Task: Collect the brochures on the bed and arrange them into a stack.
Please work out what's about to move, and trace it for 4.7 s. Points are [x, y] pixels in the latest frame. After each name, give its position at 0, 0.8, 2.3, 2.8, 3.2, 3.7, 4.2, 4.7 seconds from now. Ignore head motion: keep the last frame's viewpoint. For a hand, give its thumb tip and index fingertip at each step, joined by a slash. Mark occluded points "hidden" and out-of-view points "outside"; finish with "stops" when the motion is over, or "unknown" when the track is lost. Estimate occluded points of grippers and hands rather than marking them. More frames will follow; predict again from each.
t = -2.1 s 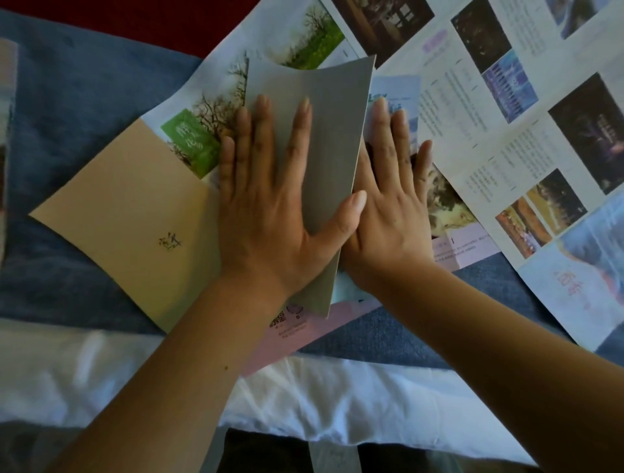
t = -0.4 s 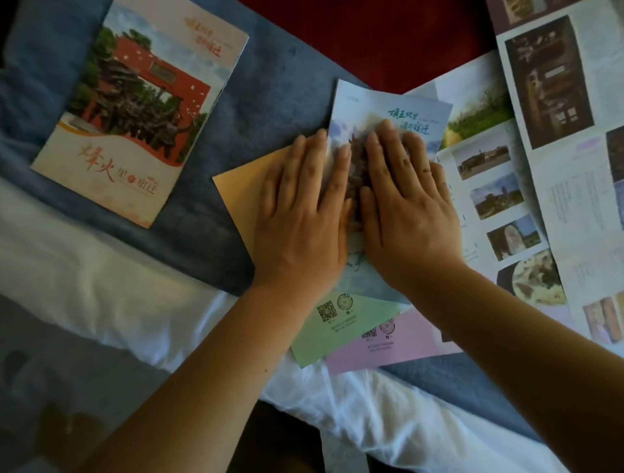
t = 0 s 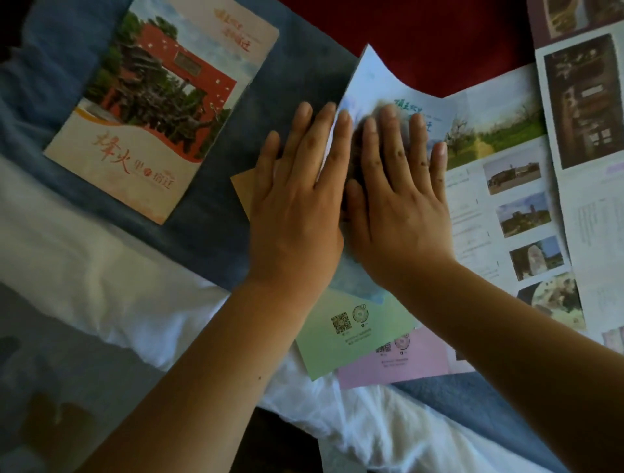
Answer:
blue brochure with horse statue cover: [361, 176] [177, 110] [175, 100] stops
beige brochure with wine jar cover: [590, 166] [590, 166] [590, 166] [590, 166] [590, 166] outside outside [620, 302]
left hand: [329, 175]/[334, 111] [146, 89]/[153, 36] [175, 157]/[162, 101] [169, 152]/[158, 98] [240, 206]/[217, 156] [467, 258]/[443, 193] [614, 233]/[623, 169] [554, 280]/[570, 216]
right hand: [354, 175]/[378, 114] [170, 127]/[173, 54] [179, 139]/[176, 79] [185, 136]/[169, 62] [290, 147]/[232, 45] [564, 207]/outside [586, 265]/outside [612, 330]/[606, 299]

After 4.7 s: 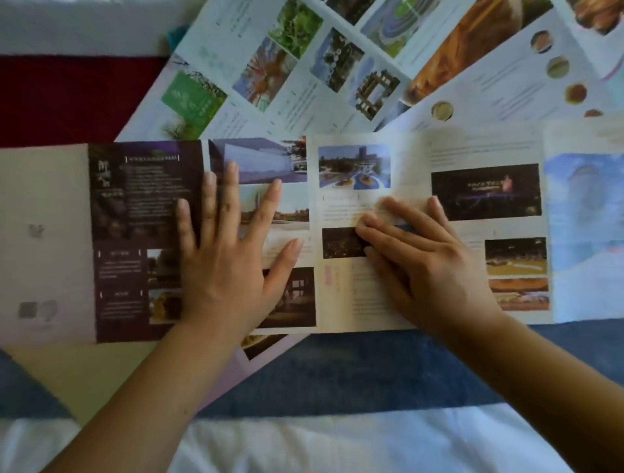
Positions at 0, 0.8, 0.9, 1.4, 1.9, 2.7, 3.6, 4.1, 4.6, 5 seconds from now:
beige brochure with wine jar cover: [317, 234] [225, 265] [205, 268] [147, 278] [174, 273] [341, 240] [456, 213] [402, 232] [208, 260] [143, 265]
left hand: [293, 239]/[271, 181] [185, 266]/[162, 214] [156, 275]/[129, 222] [136, 285]/[72, 230] [143, 275]/[65, 215] [234, 260]/[212, 199] [328, 252]/[315, 196] [309, 256]/[288, 203] [159, 282]/[129, 230] [117, 288]/[61, 233]
right hand: [374, 249]/[364, 223] [285, 270]/[303, 212] [285, 271]/[303, 213] [242, 287]/[272, 214] [228, 284]/[260, 209] [340, 241]/[351, 182] [351, 240]/[356, 189] [351, 251]/[355, 196] [253, 263]/[258, 204] [216, 264]/[217, 206]

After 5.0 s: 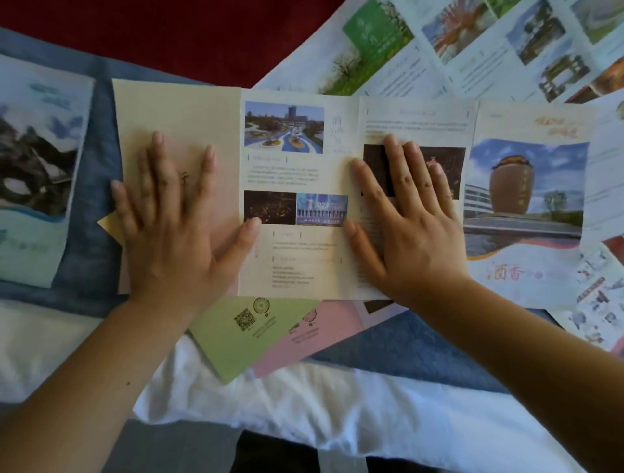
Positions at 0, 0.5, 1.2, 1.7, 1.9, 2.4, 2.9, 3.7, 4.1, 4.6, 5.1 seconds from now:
beige brochure with wine jar cover: [353, 197] [367, 197] [395, 198] [415, 198] [421, 198] [444, 197] [482, 198] [509, 203] [491, 201] [403, 189] [381, 187]
left hand: [250, 217]/[203, 147] [280, 215]/[238, 144] [321, 217]/[278, 148] [354, 224]/[318, 147] [356, 225]/[320, 147] [405, 225]/[371, 144] [463, 231]/[433, 148] [505, 227]/[480, 157] [487, 217]/[470, 152] [412, 207]/[353, 138] [380, 194]/[330, 128]
right hand: [354, 216]/[370, 156] [353, 215]/[370, 156] [436, 206]/[479, 140] [432, 204]/[474, 138] [464, 206]/[521, 137] [468, 205]/[522, 136] [499, 201]/[538, 138] [569, 206]/[595, 157] [542, 205]/[571, 156] [445, 191]/[473, 139] [419, 187]/[454, 134]

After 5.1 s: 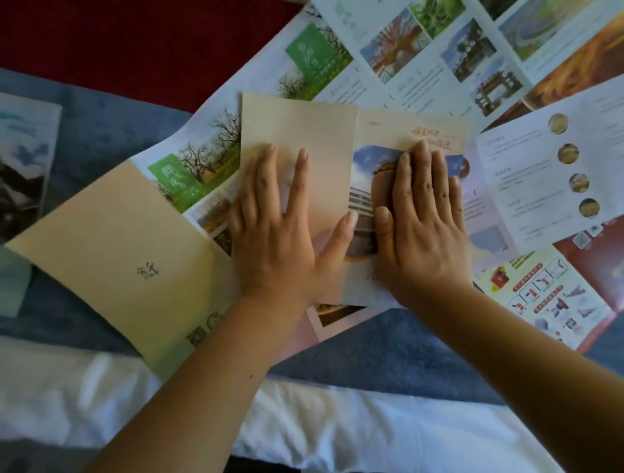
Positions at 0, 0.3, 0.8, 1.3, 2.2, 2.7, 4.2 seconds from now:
beige brochure with wine jar cover: [349, 205] [346, 203] [348, 202] [355, 227] [211, 204] [205, 202] outside
left hand: [347, 212]/[297, 149] [341, 186]/[275, 122] [371, 201]/[289, 122] [367, 214]/[333, 149] [187, 203]/[156, 148] [267, 279]/[201, 214] outside
right hand: [385, 204]/[416, 152] [385, 200]/[413, 147] [383, 200]/[415, 148] [363, 217]/[372, 161] [222, 219]/[228, 158] [237, 207]/[231, 157] outside

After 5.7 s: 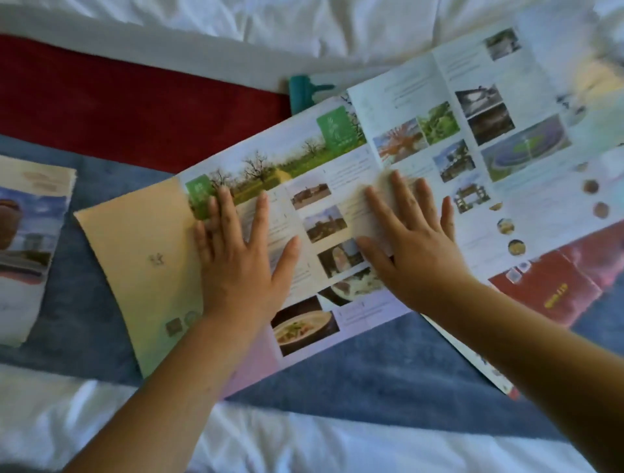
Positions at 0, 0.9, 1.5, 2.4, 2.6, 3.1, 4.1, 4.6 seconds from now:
green and tan brochure with blossom cover: [366, 190] [395, 236] [325, 242] [342, 236] [366, 239] [411, 241] [434, 242] [459, 242]
left hand: [295, 237]/[258, 188] [320, 241]/[317, 195] [192, 252]/[139, 199] [212, 254]/[184, 201] [227, 256]/[199, 202] [281, 266]/[248, 201] [335, 260]/[292, 197] [369, 260]/[331, 211]
right hand: [360, 234]/[374, 178] [341, 248]/[351, 204] [287, 267]/[290, 217] [326, 255]/[354, 203] [341, 259]/[369, 206] [369, 250]/[402, 199] [386, 247]/[419, 201] [388, 248]/[418, 202]

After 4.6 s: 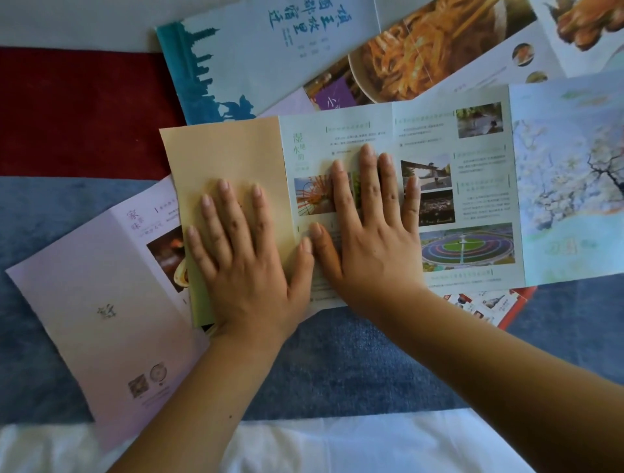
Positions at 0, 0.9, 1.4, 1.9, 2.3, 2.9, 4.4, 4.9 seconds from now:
green and tan brochure with blossom cover: [402, 200] [252, 248] [225, 247] [266, 240] [277, 241] [314, 234] [334, 221] [214, 240]
left hand: [300, 239]/[247, 190] [150, 284]/[84, 235] [133, 289]/[67, 233] [205, 285]/[146, 222] [211, 286]/[151, 220] [283, 277]/[229, 210] [347, 249]/[296, 193] [209, 264]/[168, 213]
right hand: [318, 221]/[346, 161] [240, 268]/[256, 202] [216, 266]/[225, 200] [244, 247]/[249, 190] [322, 229]/[341, 167] [348, 219]/[355, 172] [381, 224]/[396, 176] [253, 252]/[263, 196]

